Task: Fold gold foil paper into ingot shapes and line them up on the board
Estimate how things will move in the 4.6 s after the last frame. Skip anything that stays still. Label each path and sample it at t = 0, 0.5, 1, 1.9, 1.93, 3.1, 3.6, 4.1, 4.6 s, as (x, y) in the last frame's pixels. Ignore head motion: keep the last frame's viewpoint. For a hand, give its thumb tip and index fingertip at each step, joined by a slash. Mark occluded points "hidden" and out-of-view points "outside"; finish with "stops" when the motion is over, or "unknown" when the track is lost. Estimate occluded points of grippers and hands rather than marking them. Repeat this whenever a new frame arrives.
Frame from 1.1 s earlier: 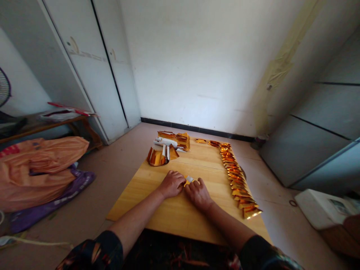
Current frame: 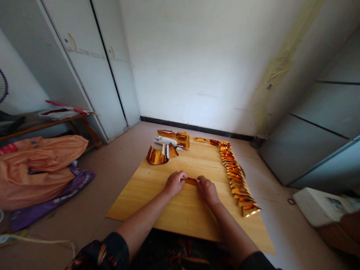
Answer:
right hand: (200, 182)/(198, 179) (199, 183)/(198, 184) (196, 183)/(197, 184) (197, 185)/(194, 186) (197, 184)/(194, 186) (190, 182)/(196, 180) (195, 184)/(196, 182) (201, 182)/(197, 181) (204, 181)/(199, 181)

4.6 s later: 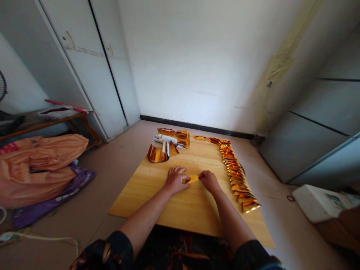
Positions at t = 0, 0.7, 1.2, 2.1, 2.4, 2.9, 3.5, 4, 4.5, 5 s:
folded gold foil ingot: (193, 178) (192, 178) (191, 178) (191, 177) (188, 174) (187, 173) (189, 175) stops
left hand: (189, 186)/(190, 180) (187, 178)/(190, 180) (185, 178)/(188, 178) (183, 177)/(188, 175) (187, 175)/(184, 162) (189, 177)/(183, 160) (188, 178)/(184, 160) (184, 175)/(186, 168) (185, 177)/(187, 173) (185, 177)/(185, 175)
right hand: (204, 179)/(199, 179) (198, 180)/(197, 180) (194, 179)/(196, 180) (197, 177)/(197, 178) (196, 176)/(195, 178) (193, 176)/(192, 179) (194, 175)/(193, 179) (196, 177)/(195, 180) (196, 179)/(195, 178) (199, 179)/(197, 179)

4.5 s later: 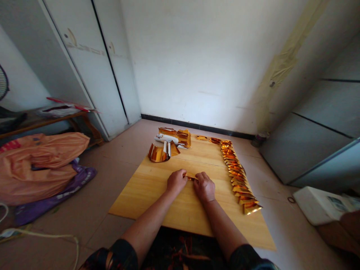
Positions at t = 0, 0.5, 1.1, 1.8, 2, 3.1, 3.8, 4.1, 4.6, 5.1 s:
folded gold foil ingot: (191, 178) (192, 177) (195, 174) (204, 160) (210, 150) (214, 143) stops
left hand: (186, 177)/(187, 173) (186, 177)/(186, 175) (188, 174)/(187, 175) (188, 174)/(189, 166) (186, 175)/(189, 171) (185, 178)/(189, 179) (185, 179)/(189, 179) (186, 178)/(189, 179) (172, 161)/(172, 161) unknown
right hand: (197, 179)/(196, 179) (200, 179)/(198, 180) (202, 176)/(201, 178) (210, 161)/(209, 163) (215, 151)/(215, 152) (219, 144)/(218, 146) (220, 144)/(219, 146) (216, 145)/(216, 145) (188, 172)/(187, 176) (202, 184)/(200, 187)

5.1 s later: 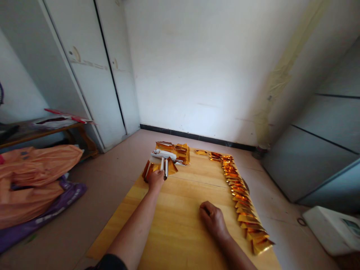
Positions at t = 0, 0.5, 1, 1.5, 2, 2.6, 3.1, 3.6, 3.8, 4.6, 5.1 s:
gold foil sheet with white back: (156, 170) (157, 169) (166, 167) (192, 199) (188, 187) (194, 208) (195, 211) (196, 211) (195, 210) (193, 199) (193, 198)
right hand: (202, 209)/(200, 212) (201, 208)/(199, 212) (202, 208)/(199, 211) (208, 207)/(205, 196) (195, 207)/(197, 189) (200, 199)/(194, 191) (198, 203)/(193, 197) (201, 223)/(193, 211) (200, 226)/(194, 220) (200, 197)/(199, 190) (198, 199)/(199, 191)

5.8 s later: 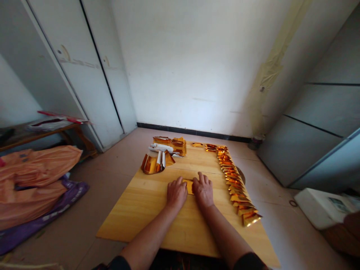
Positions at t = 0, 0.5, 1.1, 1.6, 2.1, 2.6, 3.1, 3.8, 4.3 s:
left hand: (185, 187)/(187, 185) (184, 191)/(187, 185) (181, 191)/(187, 184) (180, 194)/(187, 185) (186, 192)/(186, 186) (182, 195)/(186, 185) (186, 195)/(186, 185) (184, 184)/(185, 186) (185, 180)/(184, 183)
right hand: (195, 184)/(194, 182) (192, 190)/(195, 189) (198, 193)/(196, 189) (200, 187)/(196, 189) (201, 193)/(196, 187) (201, 195)/(196, 191) (200, 196)/(198, 195) (201, 186)/(198, 184) (201, 183)/(200, 179)

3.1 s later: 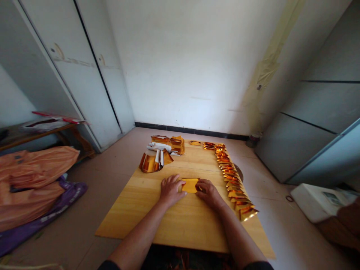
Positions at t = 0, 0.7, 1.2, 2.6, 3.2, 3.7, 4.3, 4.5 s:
left hand: (185, 193)/(185, 183) (183, 181)/(183, 184) (184, 178)/(183, 181) (186, 179)/(185, 181) (185, 183)/(185, 180) (181, 182)/(185, 181) (184, 184)/(186, 178) (183, 184)/(187, 182)
right hand: (198, 193)/(196, 192) (199, 183)/(196, 181) (199, 180)/(198, 176) (194, 182)/(197, 183) (198, 184)/(198, 183) (203, 182)/(198, 182) stops

